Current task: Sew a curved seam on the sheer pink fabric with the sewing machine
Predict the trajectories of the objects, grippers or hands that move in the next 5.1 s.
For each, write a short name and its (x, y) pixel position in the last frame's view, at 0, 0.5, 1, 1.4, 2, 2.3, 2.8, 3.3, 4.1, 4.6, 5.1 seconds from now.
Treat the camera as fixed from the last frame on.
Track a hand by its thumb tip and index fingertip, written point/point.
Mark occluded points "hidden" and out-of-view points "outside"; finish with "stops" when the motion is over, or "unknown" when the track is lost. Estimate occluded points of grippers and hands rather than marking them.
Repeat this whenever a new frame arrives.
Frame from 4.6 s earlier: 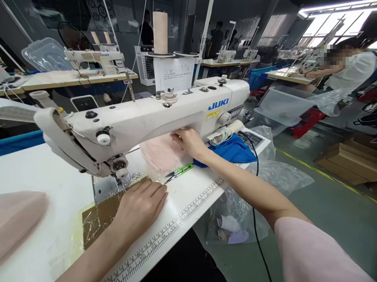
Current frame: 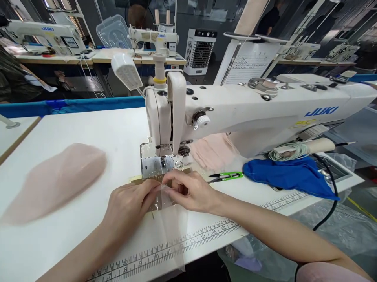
sheer pink fabric piece: (170, 215) (175, 219) (174, 223) (174, 212) (177, 199) (176, 196) (174, 196) (175, 196) (173, 194) (171, 192) (172, 185)
left hand: (156, 187)/(156, 189) (158, 190)/(164, 189) (162, 193)/(158, 203) (157, 185)/(156, 177) (165, 190)/(170, 183) (165, 186)/(170, 179) (165, 186)/(169, 175) (165, 183)/(171, 172) (165, 182)/(169, 170) (161, 226)/(163, 213) (159, 184)/(163, 192)
right hand: (167, 190)/(163, 185) (170, 192)/(164, 193) (165, 193)/(167, 197) (165, 177)/(165, 183) (179, 165)/(176, 167) (187, 164)/(183, 167) (179, 175)/(170, 172) (180, 173)/(171, 170) (178, 173)/(170, 167) (188, 192)/(187, 197) (184, 185)/(184, 189)

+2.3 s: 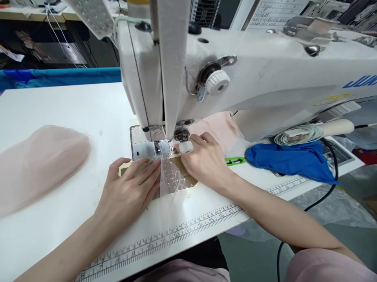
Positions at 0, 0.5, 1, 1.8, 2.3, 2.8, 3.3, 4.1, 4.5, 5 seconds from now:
sheer pink fabric piece: (171, 186) (168, 187) (169, 186) (167, 184) (164, 182) (166, 174) (161, 159) (166, 180) (164, 173) (163, 163)
left hand: (158, 176)/(164, 168) (157, 176)/(162, 163) (158, 172)/(164, 160) (158, 171)/(163, 157) (153, 220)/(155, 207) (149, 175)/(156, 183) (157, 162)/(150, 173) (159, 197)/(166, 185) (156, 190)/(165, 179) (153, 175)/(162, 163)
right hand: (184, 151)/(178, 153) (174, 164)/(164, 159) (175, 161)/(165, 157) (173, 160)/(163, 153) (184, 182)/(183, 187) (179, 174)/(179, 179) (179, 153)/(170, 154) (179, 180)/(180, 186) (178, 173)/(176, 179) (175, 159)/(171, 165)

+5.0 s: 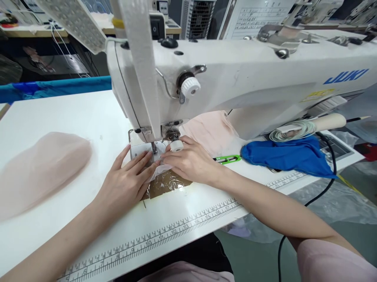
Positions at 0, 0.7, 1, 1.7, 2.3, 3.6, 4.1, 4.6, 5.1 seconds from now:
sheer pink fabric piece: (159, 163) (153, 162) (154, 160) (156, 166) (155, 159) (155, 155) (154, 154) (155, 171) (160, 173)
left hand: (149, 174)/(159, 163) (144, 170)/(147, 169) (153, 163)/(156, 164) (150, 178)/(159, 171) (147, 166)/(157, 158) (145, 163)/(157, 157) (148, 165)/(154, 155) (141, 170)/(144, 167) (152, 172)/(159, 162)
right hand: (170, 159)/(167, 165) (163, 162)/(160, 163) (161, 157)/(160, 157) (167, 167)/(167, 175) (166, 159)/(163, 164) (167, 153)/(161, 159) (167, 152)/(162, 156) (167, 162)/(163, 171) (170, 161)/(163, 159)

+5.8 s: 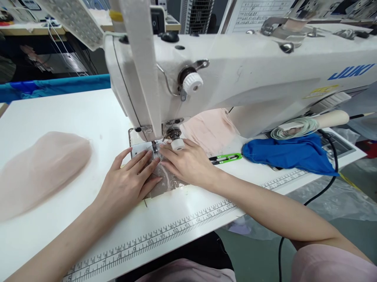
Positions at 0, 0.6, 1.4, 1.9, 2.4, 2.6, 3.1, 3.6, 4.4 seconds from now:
sheer pink fabric piece: (163, 172) (161, 170) (157, 170) (157, 169) (157, 167) (157, 164) (156, 161) (155, 153) (151, 149)
left hand: (158, 177)/(159, 159) (158, 185)/(160, 166) (149, 181)/(158, 167) (150, 180)/(157, 168) (148, 177)/(158, 165) (148, 174)/(158, 162) (148, 175)/(161, 165) (147, 175)/(158, 165) (152, 176)/(155, 160)
right hand: (163, 161)/(163, 154) (164, 163)/(160, 159) (165, 172)/(165, 177) (165, 171)/(166, 176) (165, 168)/(164, 173) (165, 166)/(163, 171) (164, 166)/(162, 168) (164, 166)/(161, 167) (163, 164)/(160, 164)

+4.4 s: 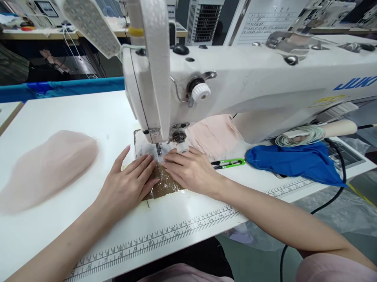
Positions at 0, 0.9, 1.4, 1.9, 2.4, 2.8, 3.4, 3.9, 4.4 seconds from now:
sheer pink fabric piece: (157, 150) (152, 151) (133, 153) (144, 211) (142, 194) (150, 187) (150, 186) (151, 190) (151, 191)
left hand: (156, 177)/(159, 161) (156, 168)/(154, 148) (155, 185)/(165, 178) (151, 180)/(147, 181) unknown
right hand: (167, 166)/(164, 166) (168, 161)/(165, 156) (172, 155)/(172, 155) (165, 166)/(164, 165) (165, 188)/(162, 192) (159, 180)/(165, 176) (159, 179)/(162, 176) (161, 176)/(162, 174) (161, 177)/(158, 174)

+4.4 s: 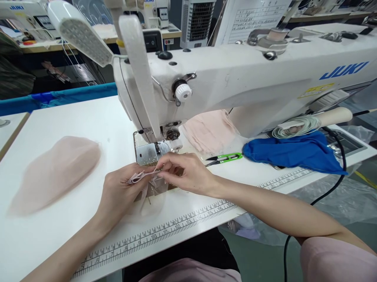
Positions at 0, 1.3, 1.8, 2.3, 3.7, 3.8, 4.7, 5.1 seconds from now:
sheer pink fabric piece: (150, 187) (151, 198) (160, 186) (163, 174) (159, 174) (159, 174) (155, 169) (155, 162)
left hand: (152, 173)/(154, 171) (159, 181)/(155, 189) (153, 177)/(159, 168) (158, 174)/(165, 162) (157, 170)/(162, 158) (157, 169)/(162, 158) (145, 182)/(152, 186) (159, 165)/(159, 168)
right hand: (159, 174)/(156, 172) (163, 177)/(163, 182) (165, 163)/(164, 167) (172, 162)/(162, 159) (172, 160)/(165, 156) (172, 159)/(166, 156) (170, 166)/(168, 171) (168, 156)/(163, 157)

